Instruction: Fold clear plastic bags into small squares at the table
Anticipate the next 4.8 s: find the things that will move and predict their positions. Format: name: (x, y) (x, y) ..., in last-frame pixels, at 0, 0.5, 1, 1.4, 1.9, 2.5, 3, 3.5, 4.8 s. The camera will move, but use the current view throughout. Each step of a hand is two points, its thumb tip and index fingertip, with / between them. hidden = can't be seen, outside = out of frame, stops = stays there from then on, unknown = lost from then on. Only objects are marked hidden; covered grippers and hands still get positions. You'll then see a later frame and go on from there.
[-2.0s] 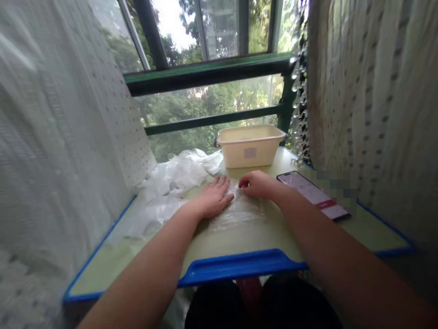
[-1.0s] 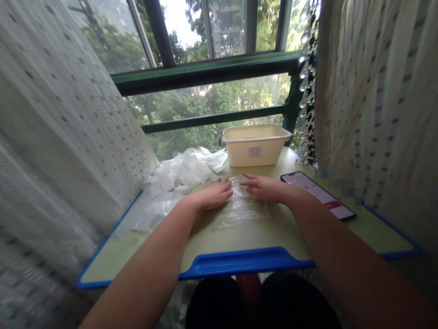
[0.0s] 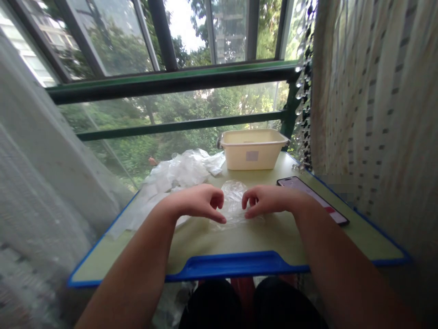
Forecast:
left hand: (225, 223)/(219, 211) (224, 239)/(225, 223) (218, 209)/(224, 213) (218, 203)/(222, 208) (221, 227)/(223, 229) (229, 226)/(225, 213) (238, 205)/(237, 188) (232, 199)/(236, 187) (235, 209)/(232, 195)
right hand: (247, 218)/(245, 210) (261, 234)/(250, 219) (255, 222)/(246, 206) (251, 221)/(243, 204) (260, 230)/(245, 216) (246, 211)/(243, 213) (245, 204)/(245, 208) (243, 193)/(242, 194) (238, 187)/(238, 188)

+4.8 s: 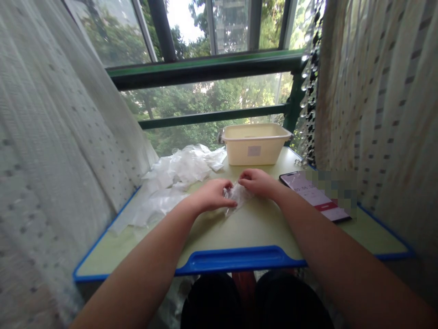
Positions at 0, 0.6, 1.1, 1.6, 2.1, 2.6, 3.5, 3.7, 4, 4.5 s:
clear plastic bag: (237, 196) (232, 194) (232, 194) (233, 192) (230, 194) (235, 188) (231, 195) (232, 190) stops
left hand: (237, 204)/(234, 190) (231, 189)/(226, 189) (228, 187)/(228, 184) (229, 187)/(228, 180) (227, 187)/(224, 181) (238, 190)/(237, 173) (222, 196)/(223, 194) (225, 198)/(222, 195) (230, 197)/(221, 194) (229, 184)/(224, 175)
right hand: (240, 182)/(241, 183) (236, 179)/(238, 180) (238, 180)/(239, 179) (239, 175)/(244, 160) (232, 182)/(235, 183) (237, 181)/(232, 175) (235, 184)/(232, 173) (237, 171)/(239, 175) (235, 182)/(248, 188) (238, 181)/(245, 192)

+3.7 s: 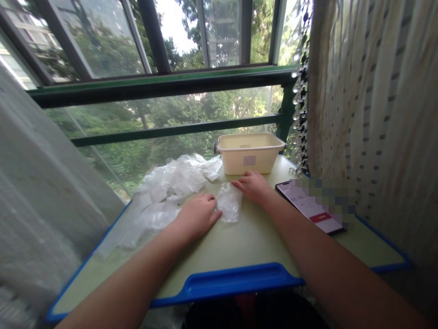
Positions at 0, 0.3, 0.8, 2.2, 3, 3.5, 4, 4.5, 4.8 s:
clear plastic bag: (229, 203) (230, 202) (228, 200) (225, 195) (229, 187) (230, 189) (232, 188) (234, 186) (235, 184)
left hand: (223, 212)/(219, 207) (227, 211)/(218, 207) (226, 196)/(220, 186) (220, 195)/(219, 184) (224, 182)/(222, 180) (228, 186)/(226, 187) (224, 185)/(227, 184) stops
right hand: (233, 183)/(236, 185) (232, 194)/(245, 199) (235, 192)/(243, 204) (230, 187)/(230, 183) (236, 180)/(231, 177) (235, 179)/(233, 178) (236, 179)/(234, 178) (236, 181)/(232, 176) (237, 181)/(231, 174)

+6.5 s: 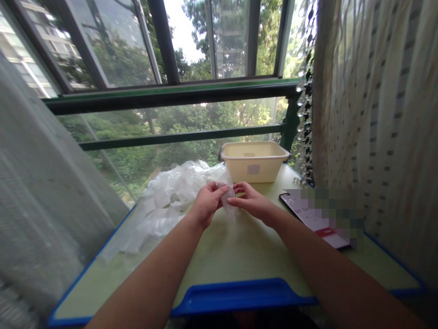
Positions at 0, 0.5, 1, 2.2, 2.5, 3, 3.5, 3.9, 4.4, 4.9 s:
clear plastic bag: (228, 197) (228, 203) (229, 206) (225, 196) (226, 196) (227, 196) (228, 197) (229, 196) (227, 199) (246, 220)
left hand: (232, 186)/(229, 187) (227, 186)/(225, 186) (228, 187)/(223, 187) (224, 182)/(219, 183) (225, 182)/(219, 183) (224, 182)/(219, 183) (223, 182)/(219, 183) (220, 183)/(218, 183) (206, 182)/(205, 174) (251, 233)/(243, 207)
right hand: (227, 200)/(231, 191) (230, 207)/(227, 202) (230, 213)/(228, 213) (234, 204)/(238, 208) (234, 202)/(238, 203) (236, 200)/(240, 202) (236, 201)/(237, 202) (237, 200)/(240, 197) (248, 204)/(243, 196) (255, 215)/(252, 215)

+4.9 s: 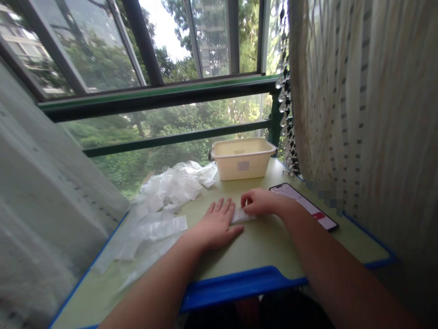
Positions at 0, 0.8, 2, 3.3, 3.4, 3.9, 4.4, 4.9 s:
clear plastic bag: (238, 216) (228, 216) (227, 217) (232, 216) (232, 215) (235, 215) (241, 210) (243, 211)
left hand: (243, 227)/(236, 203) (233, 228)/(225, 203) (230, 227)/(219, 208) (224, 224)/(209, 207) (223, 224)/(209, 207) (219, 225)/(209, 206) (220, 222)/(219, 207) (218, 214)/(219, 202)
right hand: (246, 210)/(243, 210) (230, 232)/(231, 208) (232, 227)/(233, 207) (239, 224)/(249, 201) (240, 224)/(250, 201) (244, 225)/(257, 200) (261, 211)/(263, 187) (259, 215)/(258, 203)

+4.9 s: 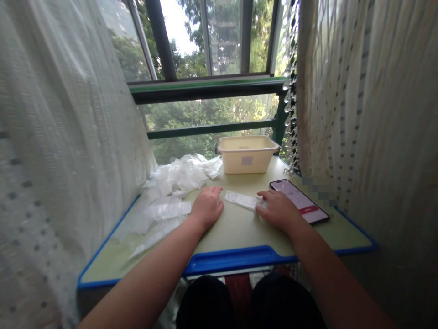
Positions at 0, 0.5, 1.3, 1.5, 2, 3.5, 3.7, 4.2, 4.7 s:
clear plastic bag: (245, 201) (246, 212) (237, 209) (232, 206) (229, 203) (232, 205) (234, 205) stops
left hand: (222, 201)/(224, 191) (219, 196)/(219, 198) (222, 188)/(218, 190) (227, 188)/(227, 191) (222, 188)/(223, 187) (220, 192)/(222, 189) (223, 192)/(221, 193) (223, 194)/(221, 195) (227, 211)/(231, 203)
right hand: (259, 205)/(259, 195) (239, 198)/(250, 197) (228, 187)/(229, 190) (225, 182)/(226, 185) (225, 185)/(224, 186) (229, 191)/(223, 191) (230, 192)/(222, 192) (225, 193)/(220, 195) (225, 197)/(221, 198)

